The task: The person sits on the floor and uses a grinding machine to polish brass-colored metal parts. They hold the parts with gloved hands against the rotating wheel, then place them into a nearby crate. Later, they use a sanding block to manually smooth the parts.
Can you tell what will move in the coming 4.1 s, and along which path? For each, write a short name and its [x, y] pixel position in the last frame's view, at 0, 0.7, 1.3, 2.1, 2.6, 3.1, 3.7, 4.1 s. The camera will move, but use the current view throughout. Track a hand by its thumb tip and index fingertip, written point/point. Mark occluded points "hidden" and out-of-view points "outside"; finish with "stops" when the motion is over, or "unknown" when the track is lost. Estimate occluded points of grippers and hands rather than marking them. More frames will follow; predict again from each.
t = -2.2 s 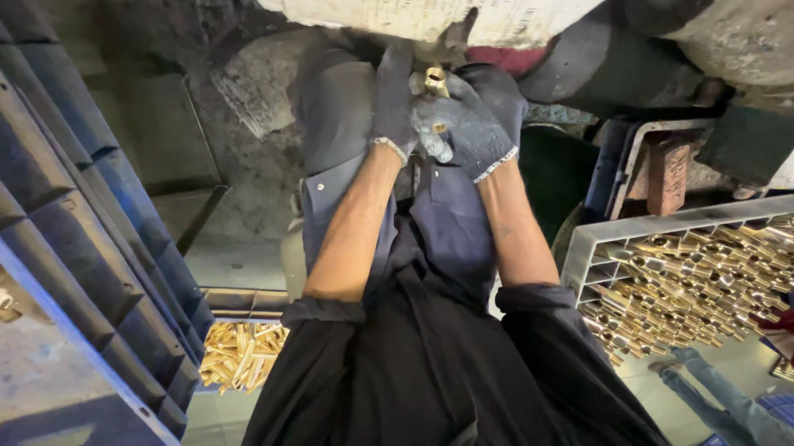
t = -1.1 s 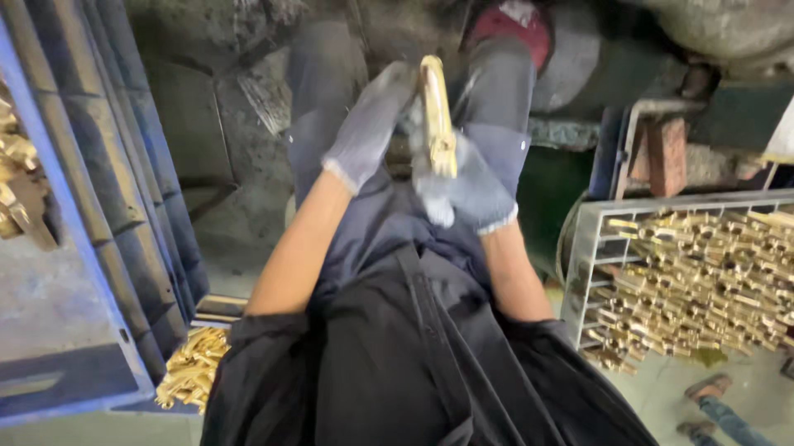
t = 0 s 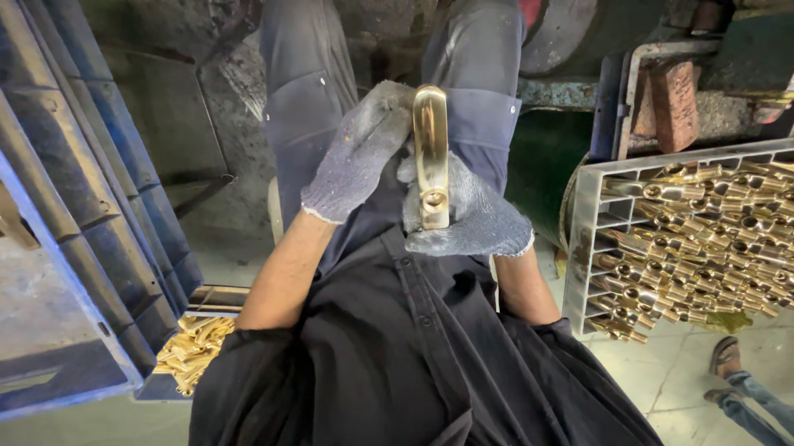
polished brass lever handle: [431, 156] [400, 18] [390, 31] [397, 18] [421, 148] [449, 118] [591, 204] [635, 199]
left hand: [403, 115]/[423, 106] outside [362, 3]/[381, 5] outside/[389, 12] [392, 113]/[404, 93] [410, 81]/[414, 63] [461, 162]/[467, 165] [390, 69]/[405, 65]
right hand: [415, 255]/[405, 174] [388, 25]/[384, 12] [394, 58]/[390, 53] [387, 50]/[382, 33] [403, 243]/[397, 166] [475, 193]/[486, 149] [640, 229]/[646, 216] [662, 211]/[668, 204]

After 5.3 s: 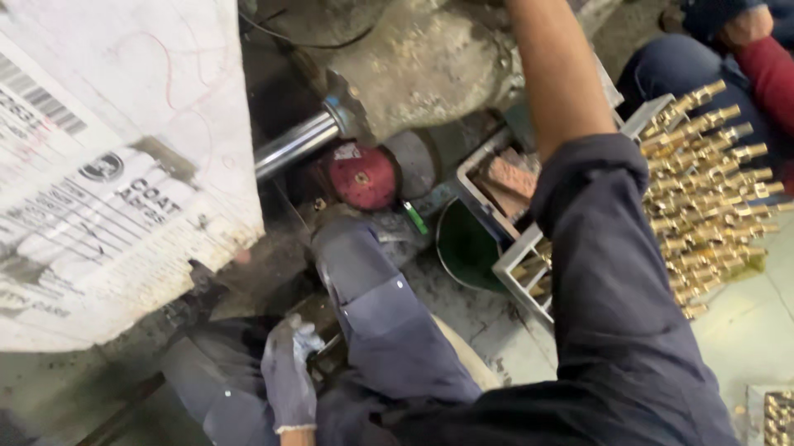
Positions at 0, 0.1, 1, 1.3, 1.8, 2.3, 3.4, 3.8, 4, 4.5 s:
folded red sanding belt: hidden hidden [349, 194] [323, 349] [335, 410] [310, 421] [312, 396] [323, 400] [326, 411] [315, 381]
left hand: [285, 331]/[298, 320] [283, 333]/[297, 323] [306, 343]/[276, 328] [286, 391]/[249, 384] [280, 424]/[279, 397] [269, 422]/[244, 414] [263, 408]/[259, 396] [279, 416]/[288, 408] [294, 422]/[292, 404] [304, 395]/[283, 391]

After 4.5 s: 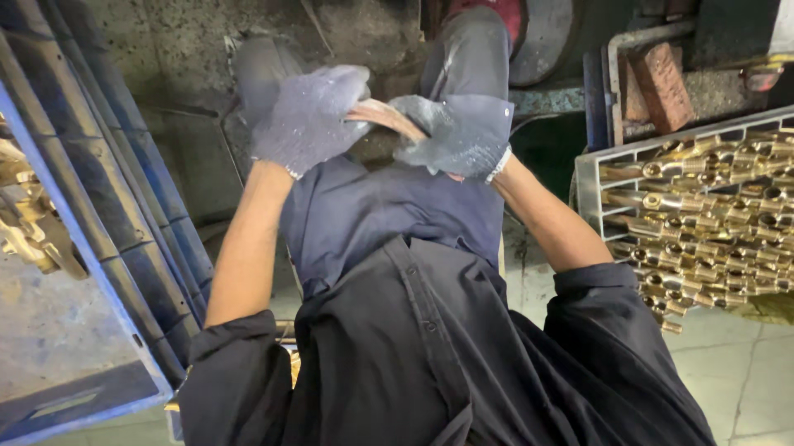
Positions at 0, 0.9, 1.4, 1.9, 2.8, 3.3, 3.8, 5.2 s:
folded red sanding belt: [388, 116] [364, 18] outside outside outside outside outside outside
left hand: [372, 119]/[358, 99] [352, 24]/[349, 27] unknown
right hand: [398, 154]/[389, 110] [364, 33]/[368, 38] [320, 11]/[325, 11] outside outside/[333, 5] [335, 7]/[340, 9] [345, 2]/outside [346, 1]/[349, 2]

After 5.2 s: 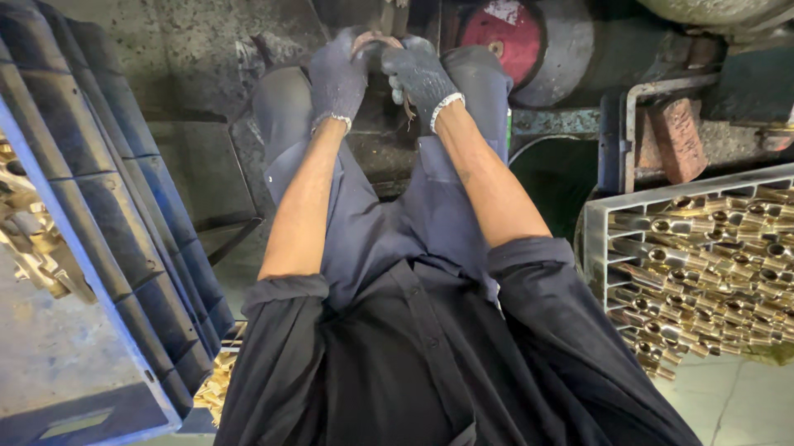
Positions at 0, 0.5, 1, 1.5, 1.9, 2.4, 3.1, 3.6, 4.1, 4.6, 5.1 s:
right hand: [382, 57]/[386, 57] [384, 56]/[389, 58] [386, 62]/[386, 61] [386, 60]/[389, 58] [389, 58]/[391, 57] [390, 58]/[392, 57] [391, 62]/[389, 57] [397, 59]/[393, 59] [404, 50]/[398, 61] [393, 56]/[390, 54] [393, 54]/[392, 57]

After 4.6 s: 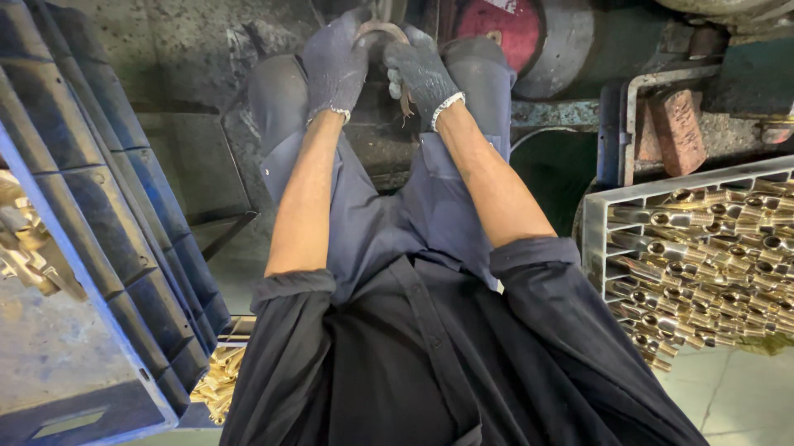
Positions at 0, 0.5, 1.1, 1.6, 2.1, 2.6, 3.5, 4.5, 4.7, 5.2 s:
left hand: [366, 38]/[358, 24] [360, 39]/[361, 15] [361, 38]/[362, 14] [366, 40]/[364, 23] [380, 43]/[374, 37] [380, 45]/[372, 43] [388, 38]/[374, 42] stops
right hand: [392, 46]/[389, 44] [392, 43]/[390, 47] [387, 47]/[391, 46] [391, 49]/[392, 44] [403, 41]/[405, 44] [399, 49]/[400, 46] [402, 46]/[401, 41] [398, 51]/[401, 47] stops

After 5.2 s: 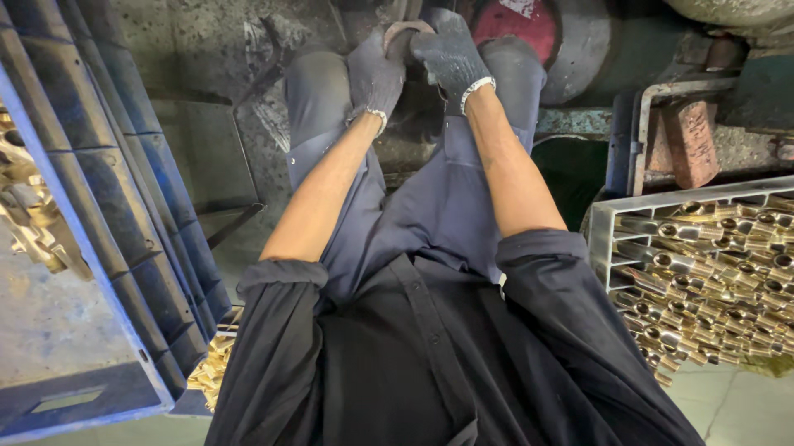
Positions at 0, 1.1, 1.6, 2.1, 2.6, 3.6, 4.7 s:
left hand: [402, 36]/[392, 32] [401, 37]/[393, 16] [408, 31]/[401, 20] [409, 30]/[399, 26] [405, 39]/[397, 32] [405, 39]/[391, 40] [405, 34]/[384, 45]

